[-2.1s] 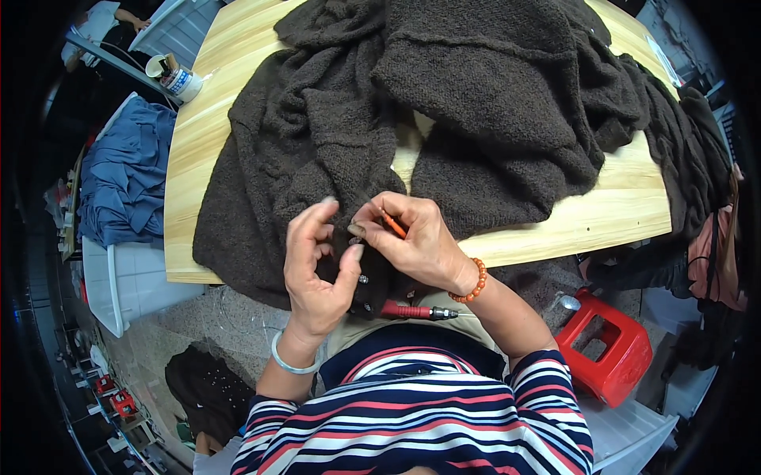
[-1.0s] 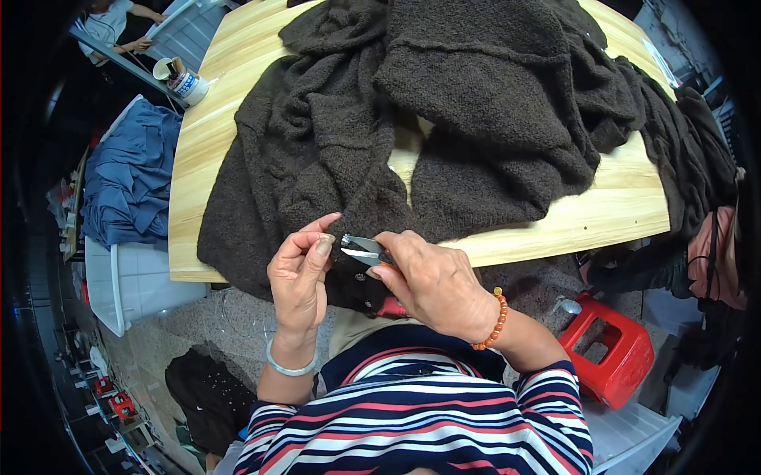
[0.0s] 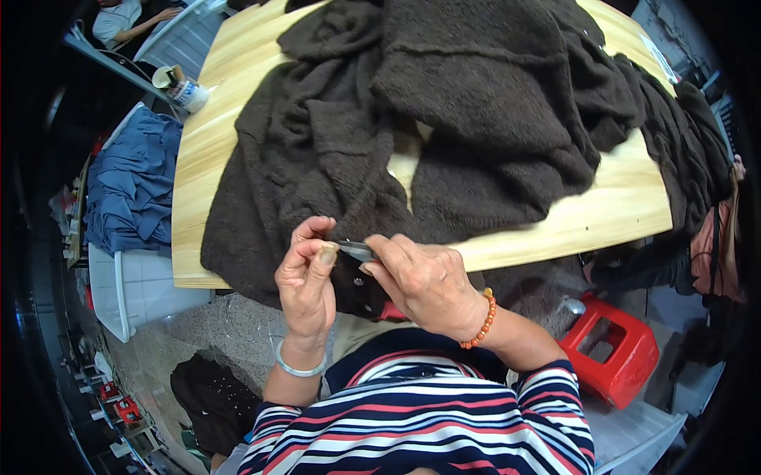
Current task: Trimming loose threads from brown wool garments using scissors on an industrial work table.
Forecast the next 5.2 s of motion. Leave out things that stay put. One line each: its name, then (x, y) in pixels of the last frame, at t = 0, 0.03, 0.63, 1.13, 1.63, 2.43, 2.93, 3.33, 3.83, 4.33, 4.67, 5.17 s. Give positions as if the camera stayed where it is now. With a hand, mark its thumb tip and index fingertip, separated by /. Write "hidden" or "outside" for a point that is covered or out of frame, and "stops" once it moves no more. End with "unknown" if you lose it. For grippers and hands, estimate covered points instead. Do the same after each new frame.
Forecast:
orange-handled thread snips: (365, 252) (362, 254) (377, 255) (406, 235) (432, 203) (445, 238) (419, 280) (437, 261) (471, 239) (503, 264) (438, 260) (441, 216)
brown wool cardigan: (309, 172) (305, 172) (298, 179) (308, 205) (306, 197) (311, 199) (318, 198) (316, 203) (316, 204) (316, 204) (311, 209) (312, 201)
left hand: (331, 254)/(333, 251) (333, 255)/(335, 252) (309, 251)/(314, 249) (367, 312)/(357, 292) (373, 284)/(377, 273) (372, 288)/(378, 276) (373, 286)/(380, 270) (373, 284)/(382, 270) (364, 276)/(374, 265) (356, 269)/(366, 261) (385, 262)/(396, 255) (367, 295)/(373, 279)
right hand: (374, 271)/(375, 243) (375, 271)/(375, 244) (389, 271)/(393, 246) (393, 251)/(404, 231) (411, 213)/(400, 213) (405, 255)/(404, 258) (394, 279)/(391, 270) (405, 269)/(404, 270) (436, 244)/(431, 247) (474, 279)/(472, 275) (411, 283)/(398, 229) (407, 229)/(406, 222)

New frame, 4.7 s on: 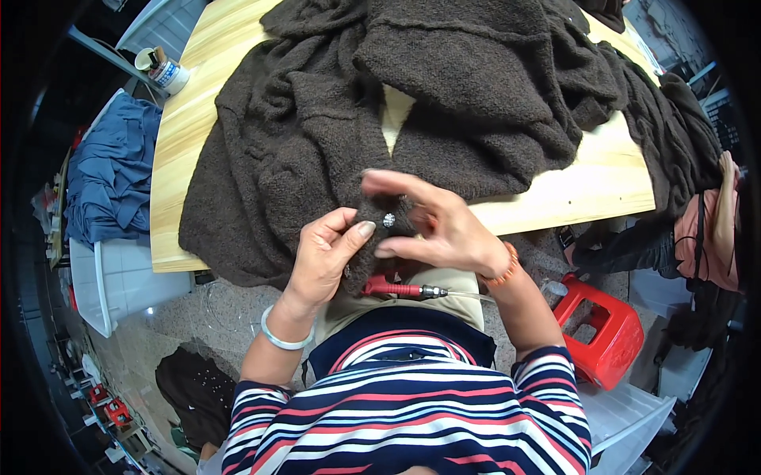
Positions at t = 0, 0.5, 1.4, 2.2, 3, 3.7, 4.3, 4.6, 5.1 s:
orange-handled thread snips: (421, 218) (422, 176) (417, 247) (404, 246) (428, 203) (429, 208) (432, 211) (373, 253) (488, 52)
brown wool cardigan: (289, 169) (289, 163) (293, 167) (286, 160) (284, 169) (285, 167) (292, 159) (291, 154) (284, 147)
left hand: (365, 224)/(377, 217) (347, 260)/(353, 243) (359, 246)/(373, 245) (366, 251)/(377, 248) (343, 264)/(341, 249) (312, 245)/(310, 242) (312, 244)/(310, 235) (297, 247)/(292, 217) (219, 151)/(202, 133)
right hand: (393, 244)/(379, 187) (387, 189)/(387, 183) (390, 250)/(387, 239) (387, 252)/(382, 232) (397, 207)/(397, 206) (401, 204)/(397, 207) (398, 206)/(394, 208) (358, 247)/(346, 233) (484, 45)/(482, 32)

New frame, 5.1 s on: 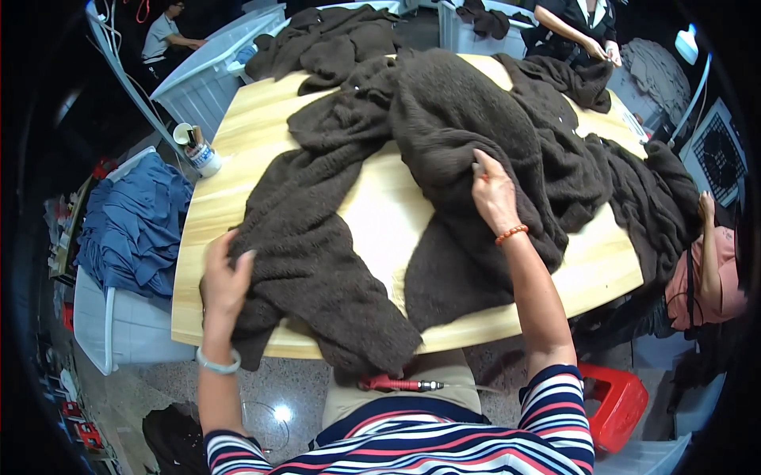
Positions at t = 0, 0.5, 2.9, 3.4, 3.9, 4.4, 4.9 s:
orange-handled thread snips: (480, 173) (498, 184) (504, 190) (500, 186) (548, 231) (475, 266) (452, 263)
brown wool cardigan: (303, 261) (293, 256) hidden (284, 256) stops
brown wool cardigan: (470, 184) (468, 174) (470, 177) (483, 171) (426, 204) (439, 198) (468, 203)
left hand: (243, 255)/(229, 235) (323, 158)/(320, 162) unknown
right hand: (477, 167)/(475, 154) (496, 179)/(495, 174) (499, 188)/(500, 175) (485, 177)/(480, 177) (525, 224)/(527, 210) (463, 275)/(467, 257) (430, 274)/(433, 239)

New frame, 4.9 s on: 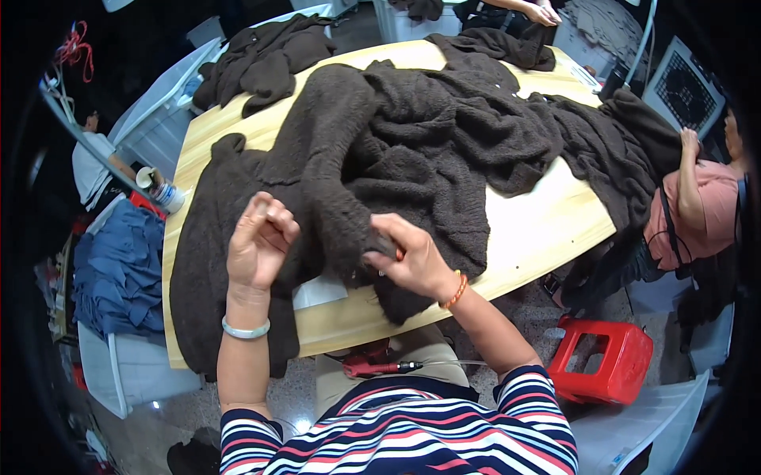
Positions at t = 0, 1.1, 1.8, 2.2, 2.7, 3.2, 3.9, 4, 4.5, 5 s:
orange-handled thread snips: (391, 247) (366, 271) (488, 232) (398, 281) (375, 292) (394, 273) (403, 247) (399, 273) (377, 304) (401, 290)
left hand: (266, 209)/(274, 199) (258, 215)/(268, 204) (309, 237)/(321, 226) (310, 248)/(335, 240) (320, 257)/(350, 253) (334, 270)/(347, 263) (314, 262)/(334, 257) (315, 262)/(334, 256) (319, 264)/(334, 263) (342, 279)/(324, 245)
right hand: (373, 260)/(369, 228) (372, 276)/(358, 252) (482, 234)/(483, 222) (383, 282)/(379, 266) (365, 289)/(362, 262) (370, 266)/(373, 264) (379, 250)/(386, 252) (373, 275)/(378, 262) (374, 295)/(355, 283) (374, 289)/(372, 282)

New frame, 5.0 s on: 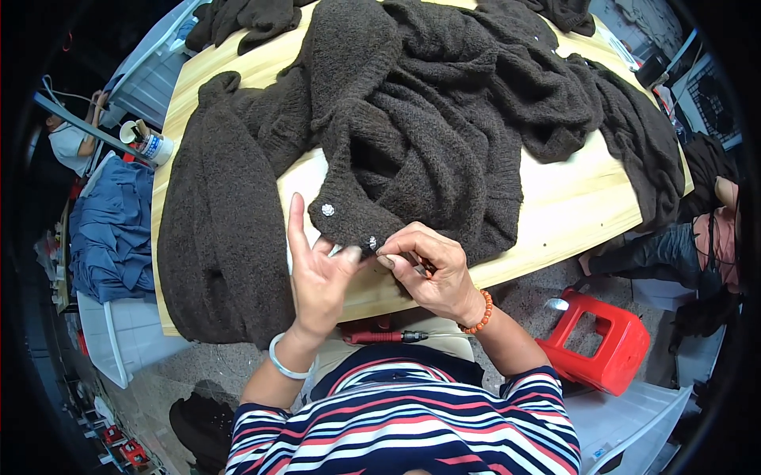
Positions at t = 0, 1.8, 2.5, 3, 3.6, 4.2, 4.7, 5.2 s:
orange-handled thread snips: (421, 266) (395, 245) (410, 245) (435, 231) (434, 246) (395, 244) (429, 239) (415, 228)
brown wool cardigan: (404, 145) (426, 148) (415, 136) (411, 138) (413, 142) (413, 141) (415, 142) (421, 147)
left hand: (350, 248)/(329, 202) (360, 255)/(363, 247) (377, 250)/(382, 242) (385, 255)/(389, 251) (338, 232)/(342, 226) (360, 241)/(372, 233) (355, 242)/(368, 239) (331, 229)/(343, 227)
right hand: (388, 262)/(386, 254) (402, 264)/(413, 234) (419, 255)/(421, 223) (431, 242)/(438, 216) (420, 244)/(423, 243) (383, 258)/(384, 219) (396, 239)/(406, 246) (399, 229)/(401, 232)

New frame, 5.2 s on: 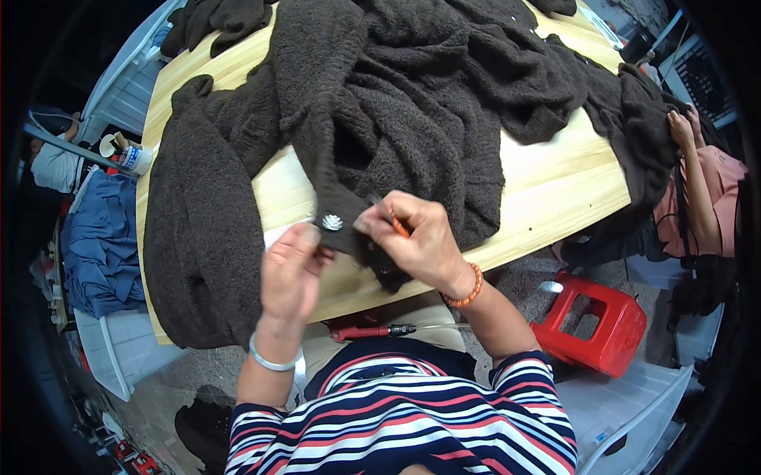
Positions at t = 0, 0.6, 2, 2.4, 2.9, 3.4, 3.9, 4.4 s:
orange-handled thread snips: (391, 220) (427, 195) (441, 261) (424, 274) (450, 243) (479, 236) (436, 257) (459, 246)
left hand: (305, 227)/(317, 224) (377, 265)/(385, 253) (358, 243)/(371, 241) (363, 242)/(376, 245) (358, 242)/(373, 241) (339, 236)/(351, 235) (328, 228)/(342, 223) (336, 228)/(351, 225)
right hand: (374, 222)/(377, 225) (407, 193)/(399, 201) (411, 261)/(411, 261) (405, 265)/(413, 242) (419, 243)/(417, 241) (450, 235)/(447, 236) (422, 256)/(422, 231) (431, 242)/(437, 219)

